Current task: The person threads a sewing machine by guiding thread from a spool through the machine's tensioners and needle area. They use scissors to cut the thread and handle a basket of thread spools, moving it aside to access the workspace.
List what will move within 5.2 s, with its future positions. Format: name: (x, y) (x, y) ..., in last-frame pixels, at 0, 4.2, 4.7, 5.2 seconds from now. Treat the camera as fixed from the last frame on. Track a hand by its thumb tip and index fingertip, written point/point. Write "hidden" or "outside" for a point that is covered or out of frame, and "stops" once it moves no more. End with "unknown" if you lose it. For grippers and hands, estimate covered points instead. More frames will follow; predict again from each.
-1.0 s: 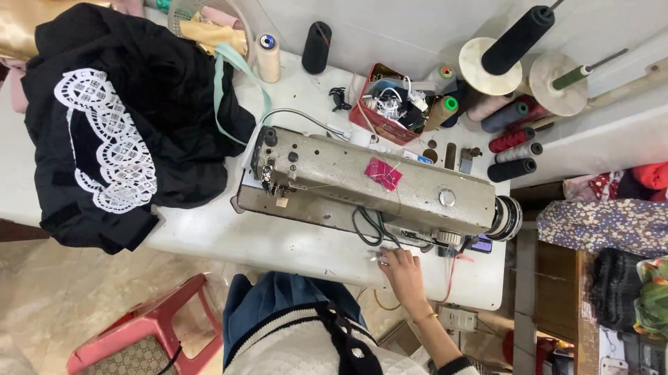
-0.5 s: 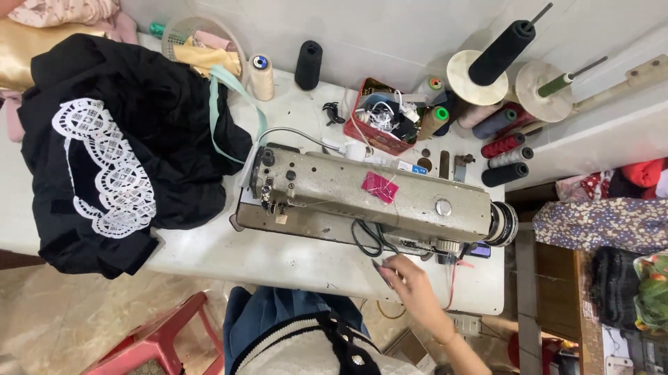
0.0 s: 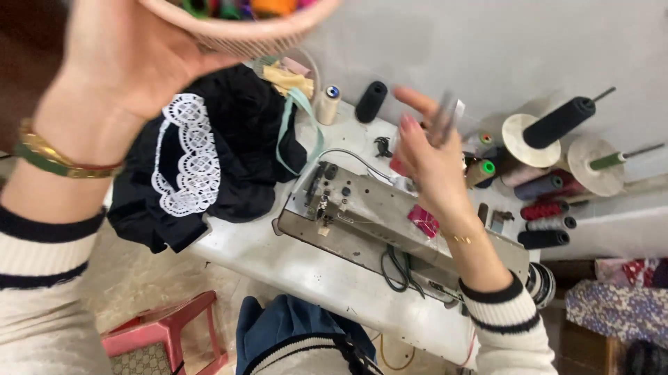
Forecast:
small metal thread snips: (446, 119) (250, 146) (223, 130) hidden
pink basket of thread spools: (240, 19) hidden outside (244, 168)
right hand: (404, 118)/(396, 92) (244, 163)/(226, 144) (184, 162)/(196, 167) unknown

